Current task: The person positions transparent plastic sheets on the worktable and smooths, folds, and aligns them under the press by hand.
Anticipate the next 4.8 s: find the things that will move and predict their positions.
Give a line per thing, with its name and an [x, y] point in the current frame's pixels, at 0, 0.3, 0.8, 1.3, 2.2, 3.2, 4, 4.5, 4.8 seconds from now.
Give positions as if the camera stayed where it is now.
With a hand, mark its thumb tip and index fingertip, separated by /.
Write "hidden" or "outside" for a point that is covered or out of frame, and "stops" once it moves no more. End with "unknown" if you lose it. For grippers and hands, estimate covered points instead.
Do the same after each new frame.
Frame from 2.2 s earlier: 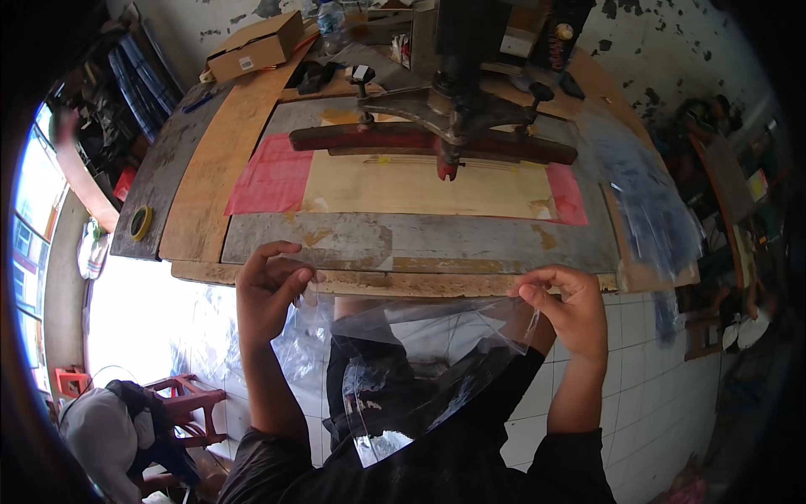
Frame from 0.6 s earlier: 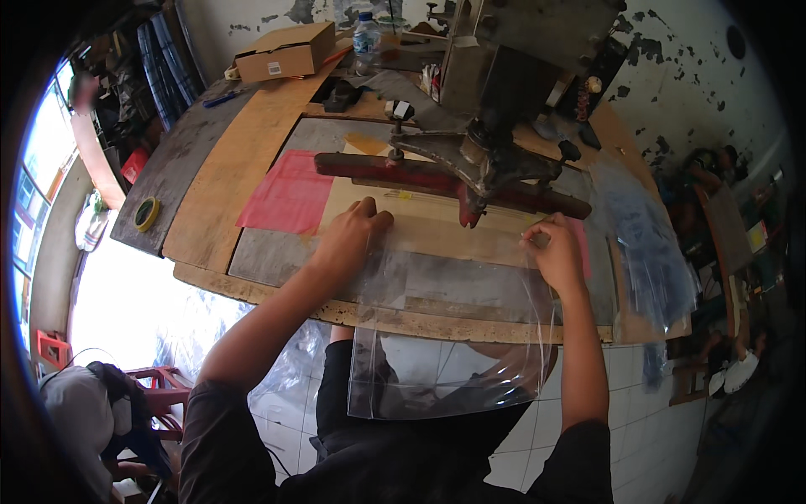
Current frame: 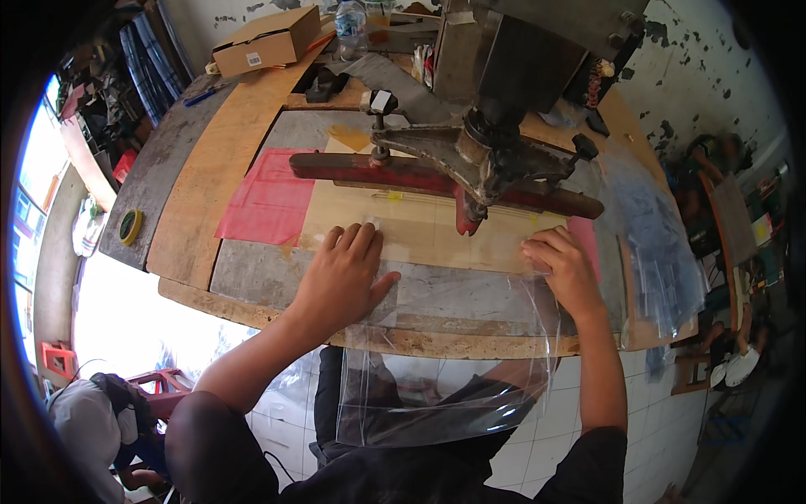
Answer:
transparent plastic sheet: [448, 338] [448, 340] [454, 333] [451, 333] [452, 330] [459, 315] stops
left hand: [392, 276]/[376, 236] [391, 290]/[377, 238] [385, 271]/[383, 239] [383, 275]/[383, 243] [383, 273]/[384, 242] [384, 255]/[388, 223] [389, 252]/[391, 221] stops
right hand: [532, 258]/[530, 248] [544, 275]/[537, 249] [536, 284]/[535, 253] [538, 284]/[538, 256] [539, 283]/[539, 254] [539, 264]/[540, 241] stops

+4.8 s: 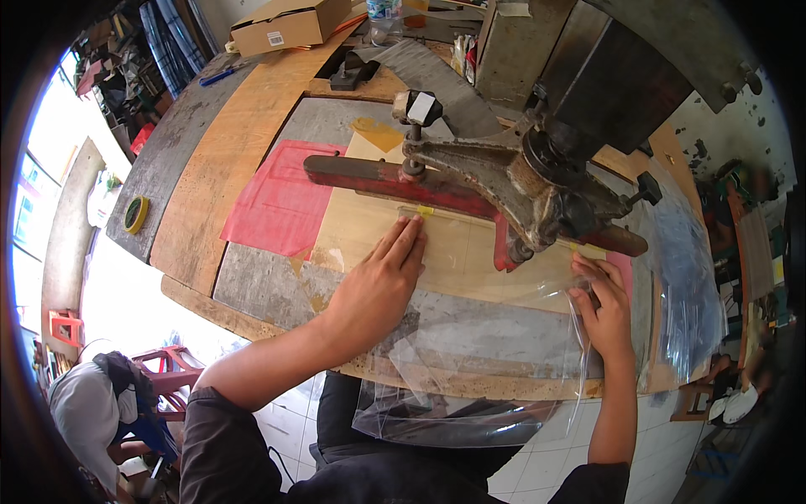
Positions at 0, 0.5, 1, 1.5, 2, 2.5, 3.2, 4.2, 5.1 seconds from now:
transparent plastic sheet: [481, 338] [483, 334] [485, 329] [483, 320] stops
left hand: [415, 271]/[420, 235] [417, 267]/[421, 230] [422, 274]/[447, 230] [424, 278]/[442, 233] [354, 323]/[350, 280] [362, 323]/[350, 278] [360, 321]/[350, 279] [356, 322]/[345, 282] [456, 475]/[451, 485]

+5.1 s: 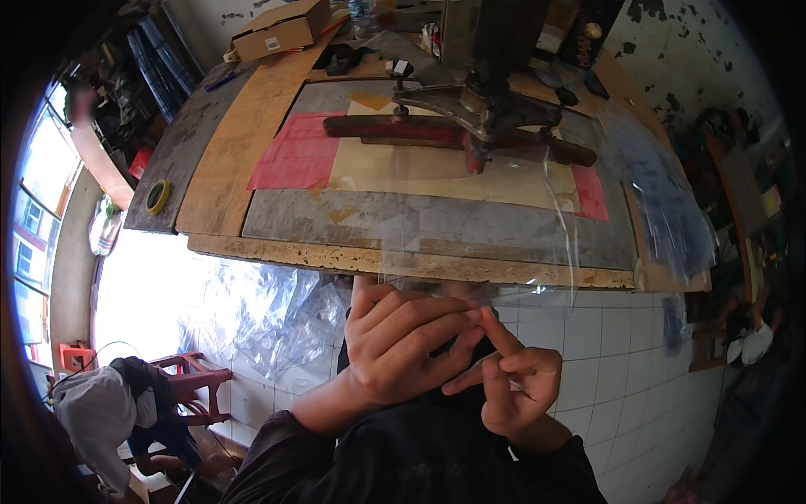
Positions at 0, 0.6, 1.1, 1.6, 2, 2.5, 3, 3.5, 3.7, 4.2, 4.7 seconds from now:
left hand: [470, 324]/[464, 315] [454, 315]/[456, 312] [421, 298]/[423, 298] [306, 200]/[304, 198] [373, 126]/[375, 122] [402, 132]/[406, 123] [401, 132]/[408, 123] [411, 131]/[412, 121] [412, 128]/[412, 118] [405, 181]/[418, 159] [414, 234]/[427, 219]
right hand: [490, 367]/[503, 354] [469, 369]/[473, 360] [562, 308]/[568, 300] [619, 230]/[619, 227] [616, 231]/[616, 229] stops

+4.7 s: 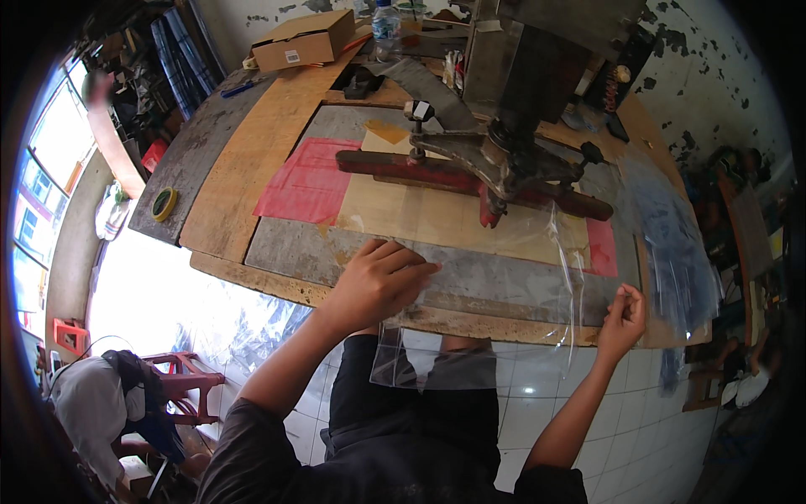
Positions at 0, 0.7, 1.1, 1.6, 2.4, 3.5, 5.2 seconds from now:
left hand: [420, 282]/[435, 268] [422, 281]/[427, 259] [418, 279]/[419, 264] [418, 278]/[418, 265] [419, 280]/[417, 270] [420, 279]/[417, 269] [418, 271]/[414, 252]
right hand: [621, 289]/[621, 286] [624, 289]/[624, 288] [626, 290]/[625, 289] [627, 291]/[627, 289] [628, 291]/[627, 289] [627, 290]/[627, 289] [581, 245]/[580, 240]

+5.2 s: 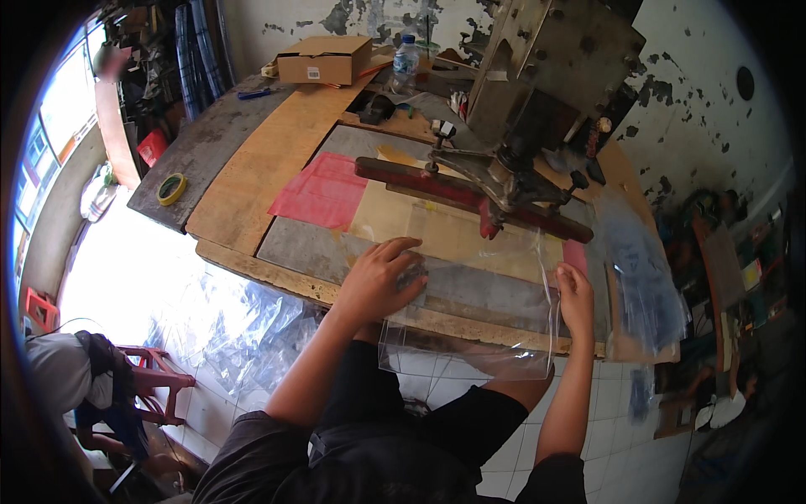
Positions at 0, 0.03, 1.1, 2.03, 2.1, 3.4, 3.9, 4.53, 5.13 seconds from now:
transparent plastic sheet: [472, 295] [472, 294] [473, 308] [469, 310] stops
left hand: [420, 278]/[418, 262] [421, 278]/[418, 262] [420, 266]/[405, 232] [400, 255]/[400, 263] [399, 254]/[399, 263] [392, 243]/[392, 259] [392, 244]/[390, 263] [392, 243]/[386, 266] [393, 245]/[391, 261]
right hand: [560, 269]/[558, 266] [558, 267]/[556, 265] [569, 304]/[561, 297] [564, 304]/[556, 301] [563, 304]/[554, 301] [552, 306]/[549, 301] stops

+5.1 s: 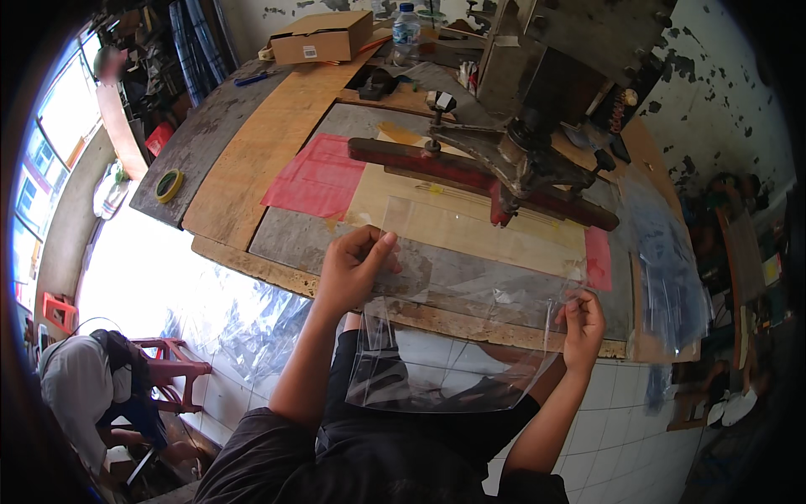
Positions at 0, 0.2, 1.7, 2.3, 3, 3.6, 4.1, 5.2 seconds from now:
transparent plastic sheet: [469, 310] [468, 309] [469, 310] [450, 327] [439, 348] [442, 358] [443, 355] [436, 356]
left hand: [390, 236]/[391, 253] [392, 236]/[392, 253] [395, 238]/[394, 228] [473, 374]/[477, 347] [467, 351]/[478, 308] [469, 357]/[474, 340] [471, 349]/[476, 337] [462, 354]/[481, 329]
right hand: [568, 301]/[567, 296] [568, 301]/[567, 297] [572, 299]/[569, 295] [542, 319]/[538, 316] [507, 343]/[528, 318] [468, 368]/[494, 332] [482, 353]/[498, 332] [495, 344]/[508, 336]

